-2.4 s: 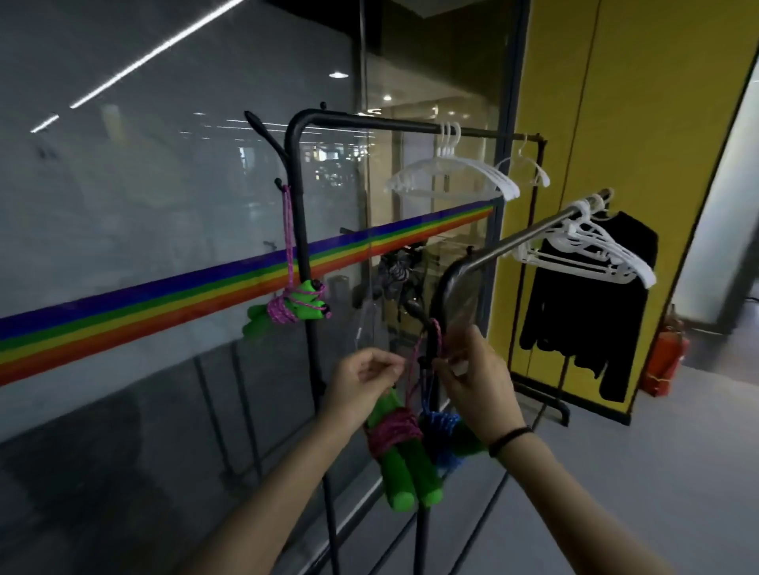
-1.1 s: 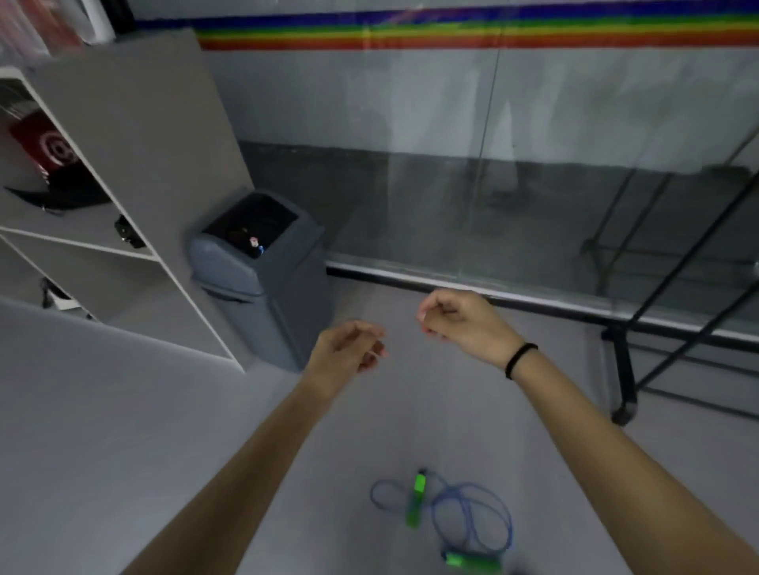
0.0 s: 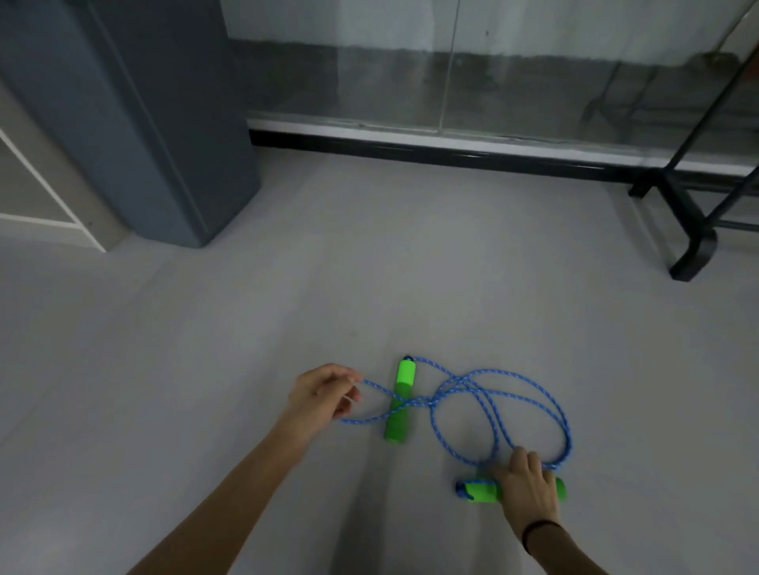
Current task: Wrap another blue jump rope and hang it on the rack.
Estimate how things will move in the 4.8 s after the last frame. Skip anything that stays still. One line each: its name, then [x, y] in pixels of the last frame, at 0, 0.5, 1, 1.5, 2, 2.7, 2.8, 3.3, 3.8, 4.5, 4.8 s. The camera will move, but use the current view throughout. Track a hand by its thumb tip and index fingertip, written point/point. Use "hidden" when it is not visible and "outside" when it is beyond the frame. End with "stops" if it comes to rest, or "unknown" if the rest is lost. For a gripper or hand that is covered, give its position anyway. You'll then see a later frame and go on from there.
blue jump rope with green handles: [465, 429] [469, 444] [444, 406] [412, 397] [444, 260] hidden hidden hidden hidden hidden hidden
left hand: [348, 380]/[361, 383] [375, 386]/[389, 390] [376, 383]/[388, 387] [349, 382]/[360, 385] [379, 272]/[377, 247] unknown
right hand: [511, 504]/[505, 510] [503, 459]/[510, 457] [429, 413]/[433, 419] [389, 399]/[399, 389] [416, 254]/[417, 253] unknown

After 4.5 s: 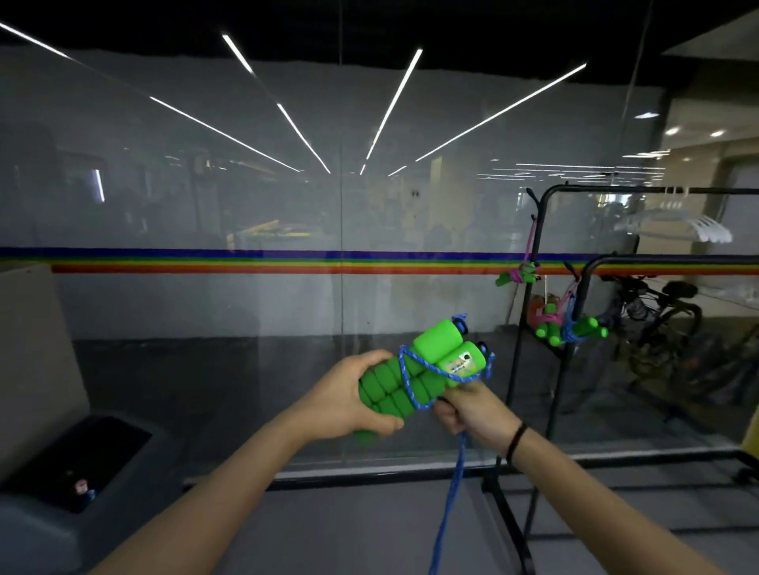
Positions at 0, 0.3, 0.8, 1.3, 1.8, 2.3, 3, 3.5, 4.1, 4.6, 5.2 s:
blue jump rope with green handles: [421, 375] [428, 390] [455, 408] [436, 434] [443, 435] [397, 371] [441, 420] [387, 419] [393, 378] [396, 428] [460, 470]
left hand: [401, 424]/[408, 376] [398, 436]/[402, 403] [425, 451]/[432, 417] [395, 448]/[418, 417] [410, 451]/[430, 411] [398, 414]/[383, 371] [426, 480]/[424, 431] [364, 452]/[360, 408] [404, 428]/[375, 407] [363, 464]/[354, 434] [420, 542]/[411, 517]
right hand: [418, 384]/[441, 405] [438, 433]/[444, 427] [451, 420]/[448, 419] [452, 430]/[450, 419] [448, 402]/[451, 403] [418, 428]/[436, 454] [450, 422]/[450, 426] [413, 446]/[426, 449] [424, 421]/[430, 454] [418, 441]/[423, 440] [420, 431]/[414, 439]

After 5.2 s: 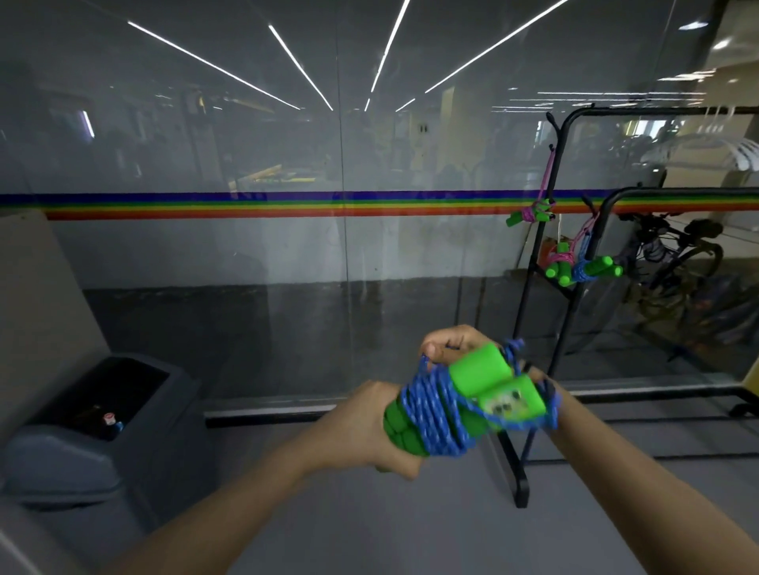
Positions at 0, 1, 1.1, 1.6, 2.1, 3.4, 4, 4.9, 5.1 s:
blue jump rope with green handles: [457, 403] [391, 326] [396, 324] [410, 329] [408, 332] [345, 370] [356, 387] [433, 312] [452, 300]
left hand: [415, 469]/[406, 446] [412, 364]/[405, 349] [419, 363]/[414, 350] [441, 368]/[441, 350] [434, 365]/[436, 357] [363, 409]/[366, 405] [369, 424]/[377, 419] [446, 339]/[446, 334] [465, 329]/[464, 321]
right hand: [416, 366]/[410, 374] [432, 333]/[444, 343] [445, 319]/[445, 322] [426, 339]/[418, 323] [424, 347]/[426, 343] [352, 378]/[361, 371] [359, 384]/[362, 376] [441, 304]/[451, 303] [457, 298]/[470, 298]

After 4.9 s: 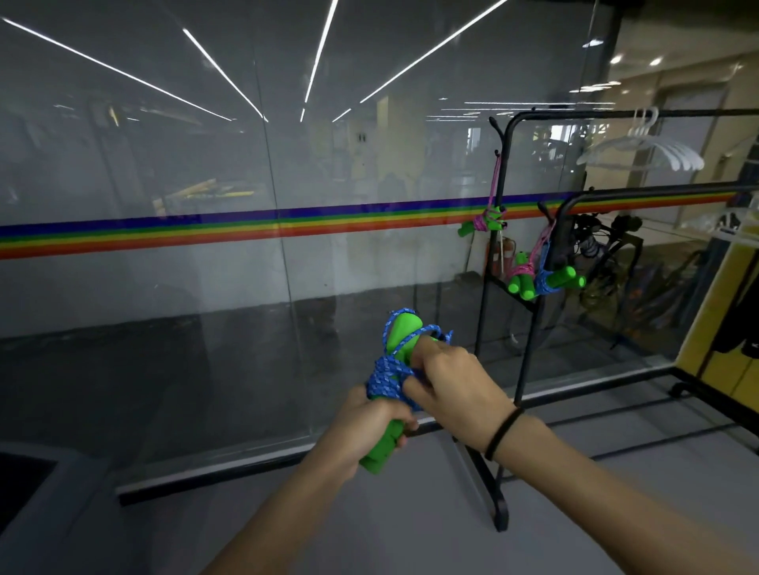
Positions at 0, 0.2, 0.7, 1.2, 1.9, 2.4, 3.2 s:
blue jump rope with green handles: [395, 379] [418, 356] [416, 330] [435, 328] [427, 297] [447, 223] [482, 156]
left hand: [417, 419]/[416, 407] [439, 394]/[435, 381] [429, 357]/[426, 355] [444, 351]/[446, 343] [451, 307]/[448, 294] [464, 208]/[465, 198] [492, 128]/[493, 132]
right hand: [405, 369]/[418, 366] [425, 355]/[441, 353] [449, 344]/[482, 350] [443, 293]/[453, 302] [430, 261]/[433, 265] [459, 186]/[460, 187] [501, 118]/[497, 117]

